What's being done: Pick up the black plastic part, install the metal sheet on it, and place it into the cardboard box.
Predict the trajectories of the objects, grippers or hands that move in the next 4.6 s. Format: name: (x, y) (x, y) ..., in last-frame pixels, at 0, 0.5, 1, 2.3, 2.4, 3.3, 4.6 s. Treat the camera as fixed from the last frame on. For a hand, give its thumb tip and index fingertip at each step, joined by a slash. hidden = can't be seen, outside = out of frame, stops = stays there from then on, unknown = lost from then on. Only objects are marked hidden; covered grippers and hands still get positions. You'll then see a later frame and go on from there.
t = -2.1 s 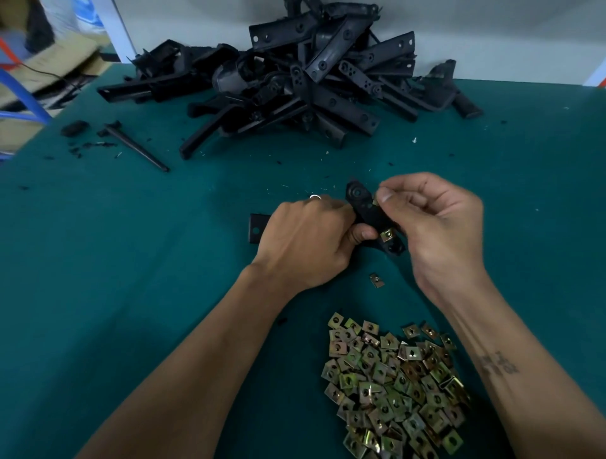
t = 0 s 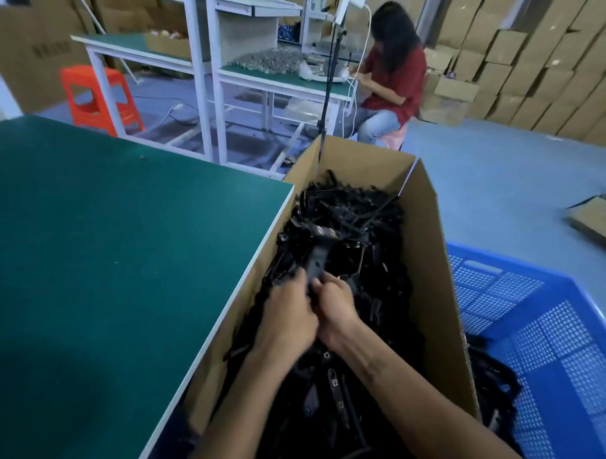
black plastic bracket: (317, 263) (353, 326) hidden hidden hidden hidden hidden
right hand: (309, 287)/(299, 278) (352, 328)/(351, 330) outside unknown

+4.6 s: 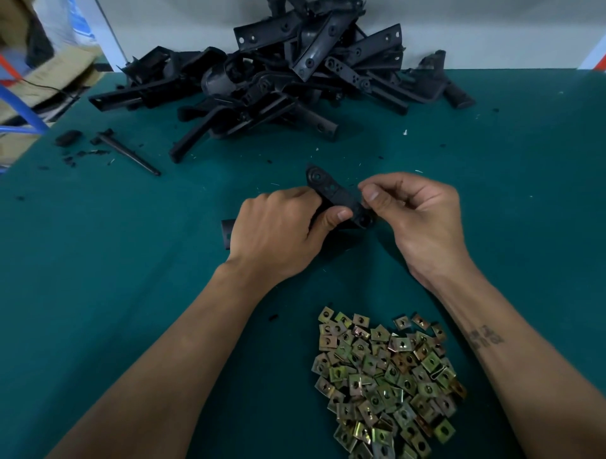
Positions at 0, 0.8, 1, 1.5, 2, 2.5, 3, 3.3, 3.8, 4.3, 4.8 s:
brass metal clip: (364, 202) (359, 199) (356, 201) (359, 204) (351, 208) (352, 208) (356, 205) (355, 203) (355, 204) (359, 209) (358, 212)
left hand: (348, 202)/(314, 212) (345, 199)/(312, 211) (343, 199)/(310, 210) (344, 200)/(309, 212) (341, 200)/(311, 210) (345, 201)/(308, 216) (335, 191)/(300, 222) (333, 191)/(300, 224) (335, 191)/(303, 223) (335, 193)/(307, 221) (341, 196)/(313, 217)
right hand: (363, 191)/(364, 184) (362, 198)/(369, 190) (357, 201)/(365, 195) (361, 201)/(365, 199) (379, 213)/(355, 215) (378, 227)/(353, 206) (419, 321)/(408, 308) (430, 323)/(433, 327) (402, 204)/(397, 200) (370, 161)/(370, 162) (344, 180)/(350, 173)

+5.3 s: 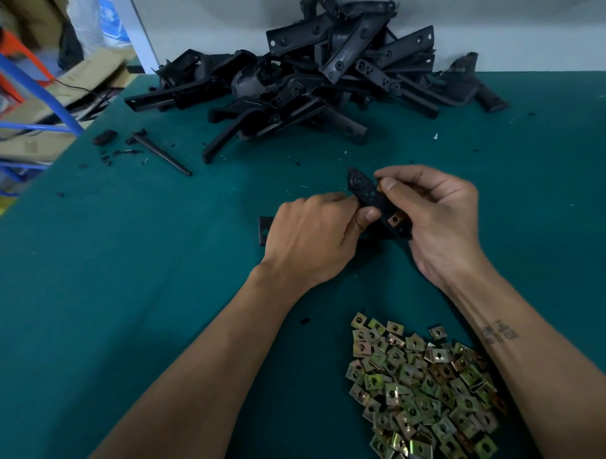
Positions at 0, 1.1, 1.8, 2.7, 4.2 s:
black plastic bracket: (371, 201) (365, 199) (367, 203) (572, 136) hidden
brass metal clip: (395, 220) (391, 219) (393, 220) outside hidden
brass metal clip: (380, 185) (373, 186) (375, 189) (556, 59) hidden
left hand: (377, 201)/(345, 220) (377, 201)/(345, 220) (371, 201)/(343, 223) (515, 185)/(555, 158) outside
right hand: (384, 183)/(381, 176) (378, 182)/(385, 182) (387, 180)/(382, 186) (522, 197)/(493, 194) outside

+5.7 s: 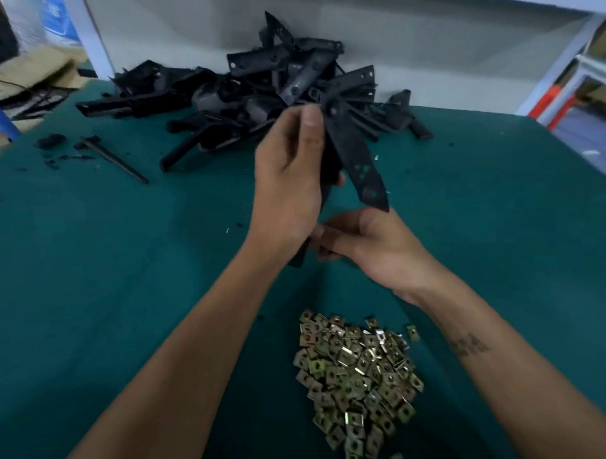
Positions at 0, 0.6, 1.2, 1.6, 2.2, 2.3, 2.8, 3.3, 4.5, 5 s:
black plastic bracket: (339, 156) (282, 227) (285, 231) (283, 236) (278, 231) (278, 233) (281, 236) (287, 245) (290, 260) (285, 245)
brass metal clip: (413, 333) (415, 317) (352, 192) (351, 200) (345, 205) (346, 205) (345, 215) (348, 233) hidden (334, 230)
left hand: (302, 110)/(324, 143) (293, 172)/(296, 188) (318, 194)/(318, 199) (323, 199)/(319, 198) (316, 191)/(311, 193) (317, 193)/(312, 197) (326, 203)/(316, 199) (330, 217)/(337, 220) (333, 236)/(336, 252) (321, 214)/(324, 225)
right hand: (313, 229)/(311, 245) (409, 327)/(410, 319) (356, 199)/(351, 190) (352, 206)/(350, 195) (350, 209)/(349, 201) (352, 208)/(352, 201) (348, 217)/(350, 211) (356, 232)/(346, 209) unknown

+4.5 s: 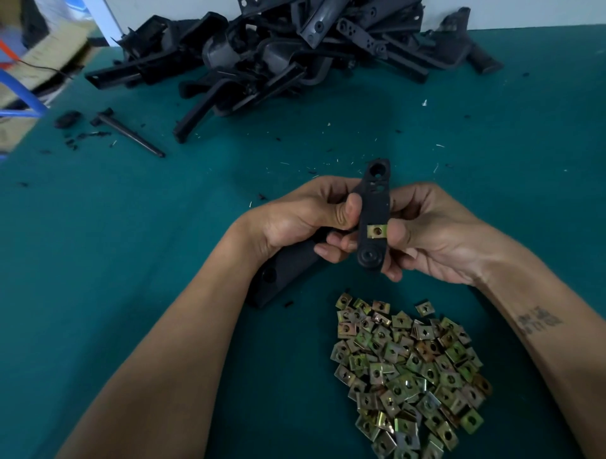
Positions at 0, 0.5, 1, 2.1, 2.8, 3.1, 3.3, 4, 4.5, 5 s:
black plastic bracket: (322, 235) (316, 217) (316, 207) (317, 206) (312, 204) (312, 204) (312, 204) (311, 208) (316, 210) (316, 211)
brass metal clip: hidden (376, 201) (378, 177) (385, 175) (380, 169) (378, 169) (376, 167) (372, 174) (377, 181) (378, 182)
left hand: (375, 208)/(379, 227) (358, 180)/(362, 193) (359, 159)/(354, 170) (355, 162)/(352, 170) (349, 159)/(347, 166) (349, 156)/(346, 165) (347, 156)/(347, 165) (350, 161)/(349, 172) (360, 161)/(356, 170) (360, 165)/(353, 173)

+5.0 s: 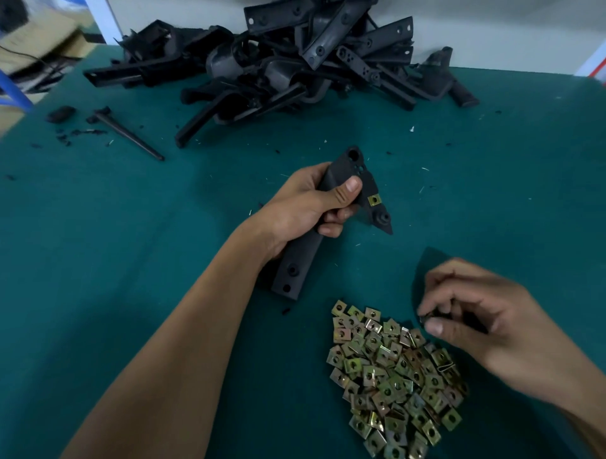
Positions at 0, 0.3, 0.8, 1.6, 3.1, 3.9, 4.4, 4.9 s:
black plastic bracket: (315, 222) (317, 223) (313, 225) (311, 227) (314, 226) outside outside hidden
brass metal clip: (374, 200) (375, 201) (377, 206) (377, 209) (371, 201) outside hidden hidden
silvery metal clip: (425, 319) (438, 288) (393, 171) (384, 165) (356, 168) outside hidden hidden
left hand: (358, 183)/(352, 190) (360, 185)/(352, 193) (362, 186)/(357, 195) (363, 190)/(360, 195) (353, 184)/(355, 192) outside outside outside
right hand: (427, 331)/(421, 322) (445, 293)/(436, 288) (389, 181)/(392, 164) (386, 172)/(384, 161) (416, 164)/(364, 175) outside outside outside

